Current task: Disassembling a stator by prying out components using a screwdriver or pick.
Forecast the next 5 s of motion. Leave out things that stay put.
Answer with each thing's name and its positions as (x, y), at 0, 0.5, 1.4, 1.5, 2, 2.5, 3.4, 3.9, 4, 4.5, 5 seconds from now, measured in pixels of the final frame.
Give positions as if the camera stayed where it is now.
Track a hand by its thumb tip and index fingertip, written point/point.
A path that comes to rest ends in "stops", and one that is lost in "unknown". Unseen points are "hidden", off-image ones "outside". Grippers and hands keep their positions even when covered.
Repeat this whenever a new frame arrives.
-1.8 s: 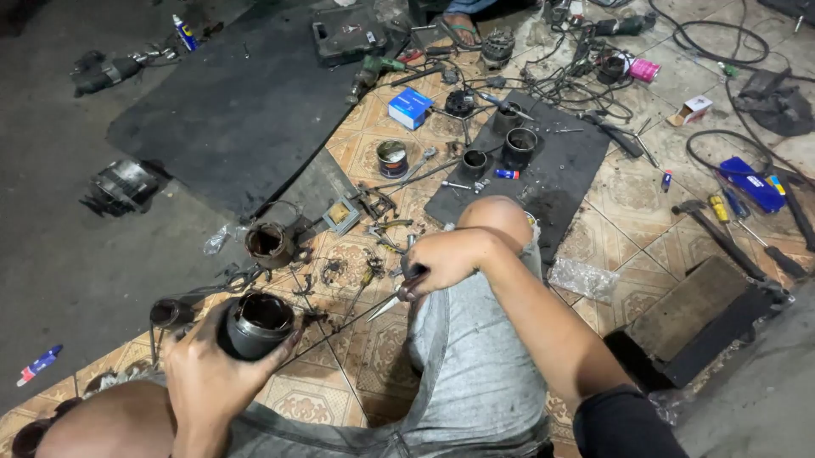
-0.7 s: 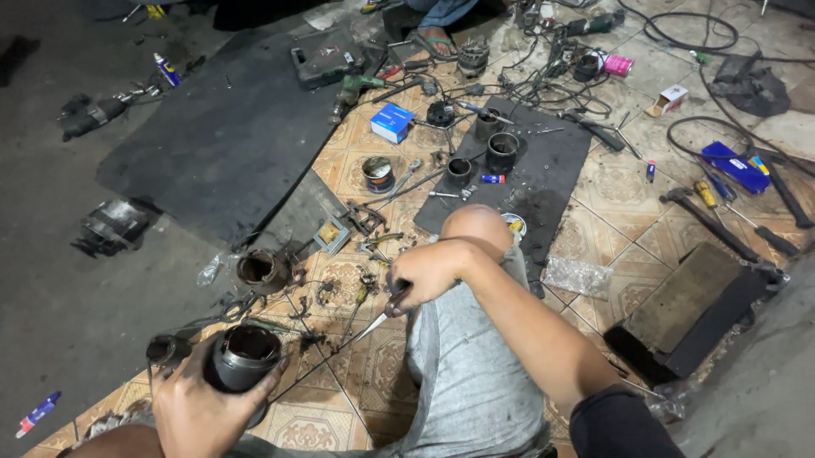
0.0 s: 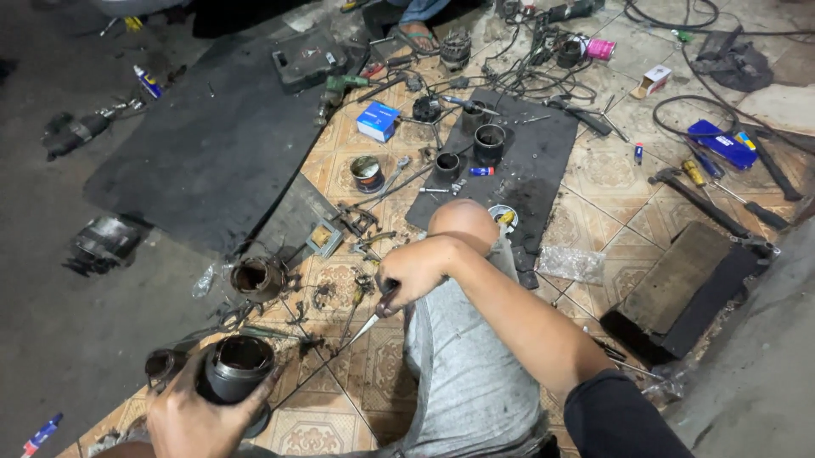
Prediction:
needle-nose pliers with dark red handles: (381, 309) (378, 310) (375, 309) (376, 310) (385, 306) (386, 305) (394, 174) (443, 142) (444, 140) (446, 140) (397, 173)
left hand: (263, 375)/(208, 352) (263, 375)/(210, 347) (264, 380)/(211, 350) (264, 373)/(213, 350) (279, 366)/(229, 345) (283, 365)/(229, 343) (277, 372)/(228, 349) (273, 375)/(225, 352) (272, 375)/(225, 355) stops
right hand: (390, 309)/(410, 298) (387, 311)/(406, 300) (388, 305)/(406, 295) (385, 308)/(404, 300) (401, 300)/(408, 292) (401, 301)/(413, 294) (397, 176)/(386, 182) (461, 144)/(442, 138) (460, 144)/(441, 138) (463, 144)/(443, 140) (394, 174)/(381, 181)

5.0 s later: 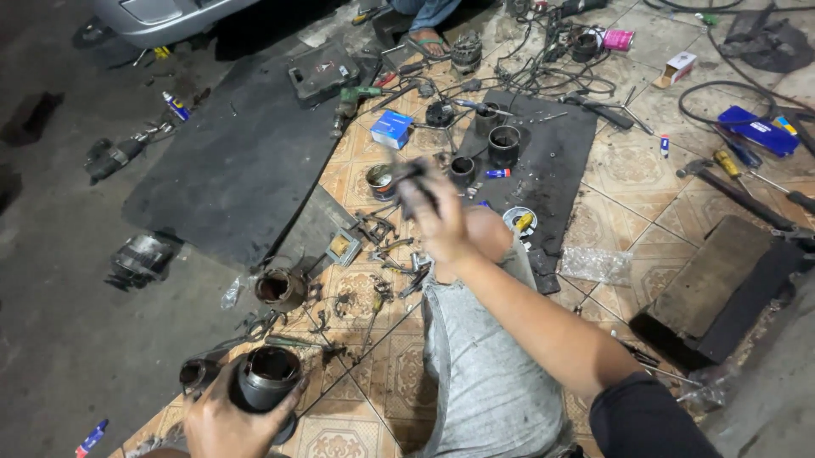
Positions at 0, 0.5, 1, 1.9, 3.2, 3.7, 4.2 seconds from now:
black cylindrical stator housing: (267, 378) (273, 349) (281, 339) (314, 344) hidden hidden (224, 419)
needle-nose pliers with dark red handles: (407, 182) (347, 294) (332, 298) (351, 318) (271, 302) (272, 333) (272, 376)
left hand: (295, 385)/(250, 365) (306, 361)/(256, 339) (315, 357)/(260, 325) (338, 370)/(293, 324) unknown
right hand: (405, 183)/(392, 190) (354, 305)/(378, 298) (338, 308)/(360, 305) (362, 330)/(378, 337) (294, 315)/(303, 311) (321, 358)/(323, 361) (297, 390)/(295, 375)

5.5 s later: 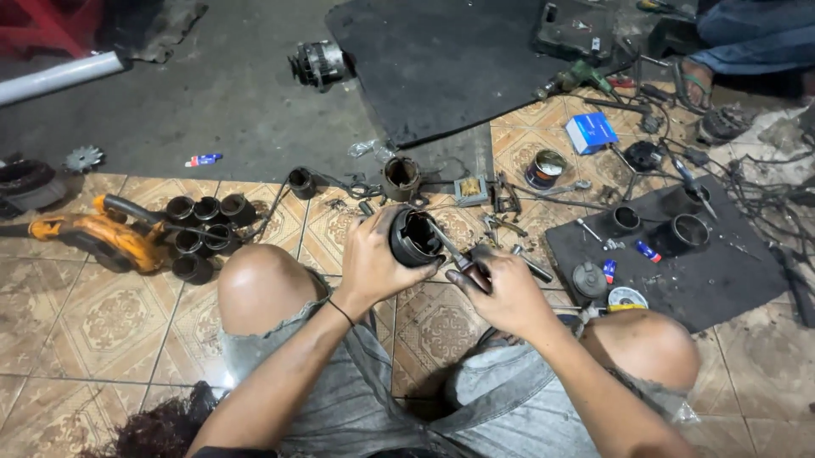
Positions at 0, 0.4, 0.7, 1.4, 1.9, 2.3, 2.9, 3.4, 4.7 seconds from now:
black cylindrical stator housing: (415, 238) (419, 244) (417, 246) (403, 258) (415, 268) (387, 250) (382, 252) (387, 268) (361, 205)
needle-nose pliers with dark red handles: (461, 261) (457, 257) (464, 259) (473, 281) (438, 279) (511, 290) (467, 299) (476, 295) (439, 303)
left hand: (433, 268)/(408, 211) (434, 276)/(411, 218) (425, 279)/(411, 219) (408, 299)/(418, 256) (420, 310)/(428, 241) (409, 288)/(398, 213) (398, 303)/(396, 220) (402, 324)/(410, 234) (328, 181)/(361, 177)
right hand: (455, 280)/(481, 285) (450, 276)/(472, 280) (463, 282)/(472, 284) (478, 307)/(492, 308) (468, 292)/(463, 297) (525, 313)/(505, 299) (459, 325)/(456, 308) (458, 310)/(455, 281) (443, 323)/(459, 328)

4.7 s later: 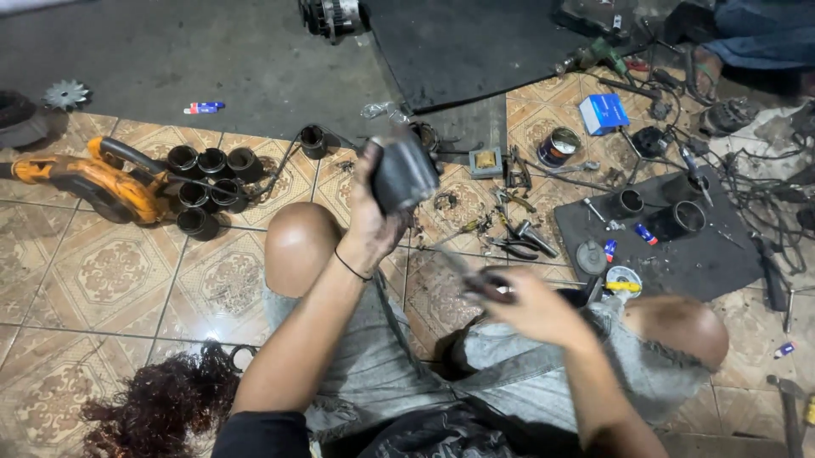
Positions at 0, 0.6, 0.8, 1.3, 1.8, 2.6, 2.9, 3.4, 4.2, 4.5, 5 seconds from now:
black cylindrical stator housing: (402, 174) (464, 230) (468, 235) (468, 252) (464, 248) (438, 220) (444, 223) (445, 224) (433, 212) (443, 220) (439, 225)
needle-nose pliers with dark red handles: (474, 279) (553, 243) (544, 238) (541, 243) (565, 251) (578, 272) (527, 243) (554, 247) (568, 257) (507, 232) (598, 165)
left hand: (373, 146)/(401, 145) (481, 268)/(471, 196) (477, 278)/(474, 203) (472, 292)/(481, 226) (458, 288)/(478, 221) (444, 257)/(448, 187) (455, 264)/(449, 197) (451, 260)/(447, 202) (445, 250)/(447, 189) (455, 259)/(455, 204) (451, 264)/(451, 208)
right hand: (477, 298)/(493, 304) (572, 264)/(572, 254) (571, 257)/(575, 257) (573, 261)/(574, 252) (583, 274)/(580, 263) (587, 290)/(581, 285) (535, 265)/(535, 264) (569, 255)/(564, 240) (574, 271)/(563, 267) (514, 251)/(522, 251) (579, 191)/(588, 185)

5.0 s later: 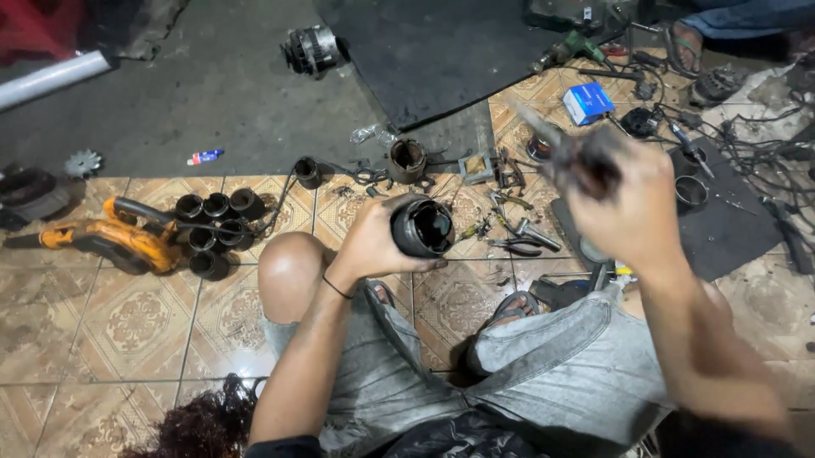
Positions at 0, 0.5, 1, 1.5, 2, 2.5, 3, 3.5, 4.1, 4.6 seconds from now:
black cylindrical stator housing: (422, 228) (406, 219) (422, 234) (426, 241) (432, 240) (416, 234) (421, 241) (437, 253) (412, 235) (401, 218)
needle-nose pliers with dark red handles: (567, 149) (569, 246) (493, 218) (501, 240) (466, 251) (514, 258) (489, 263) (525, 255) (500, 241) (464, 254)
left hand: (437, 264)/(431, 210) (422, 249)/(420, 196) (437, 260)/(434, 225) (434, 275)/(438, 228) (446, 279)/(441, 209) (446, 277)/(429, 200) (447, 287)/(433, 206) (455, 302)/(448, 213) (436, 276)/(425, 208) (403, 218)/(395, 186)
right hand: (552, 177)/(560, 170) (580, 259)/(565, 254) (488, 235)/(498, 227) (505, 253)/(514, 241) (485, 258)/(484, 254) (533, 284)/(528, 279) (499, 282)/(486, 265) (490, 272)/(489, 242) (480, 252)/(479, 246) (441, 270)/(457, 268)

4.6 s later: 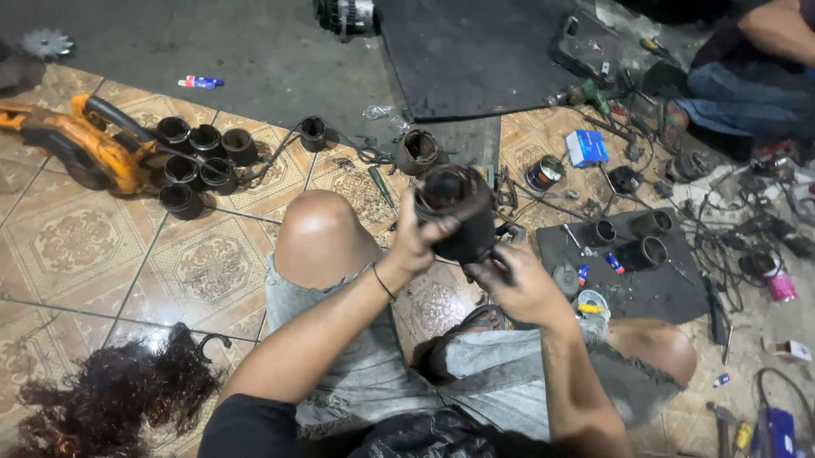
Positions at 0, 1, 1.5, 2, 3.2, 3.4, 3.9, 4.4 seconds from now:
black cylindrical stator housing: (456, 212) (443, 194) (460, 214) (469, 221) (465, 233) (472, 239) (478, 243) (485, 248)
needle-nose pliers with dark red handles: (494, 263) (547, 255) (522, 237) (688, 208) (508, 246) (509, 237) (529, 274) (512, 275)
left hand: (465, 213)/(453, 180) (451, 165)/(442, 167) (491, 219)/(472, 202) (478, 256)/(472, 213) (488, 254)/(472, 225) (492, 265)/(477, 233) (485, 280)/(488, 238) (495, 288)/(498, 223)
right hand: (469, 273)/(482, 275) (539, 279)/(541, 271) (533, 260)/(536, 253) (684, 220)/(679, 204) (507, 267)/(515, 266) (503, 258)/(516, 259) (539, 301)/(546, 288) (552, 311)/(543, 292)

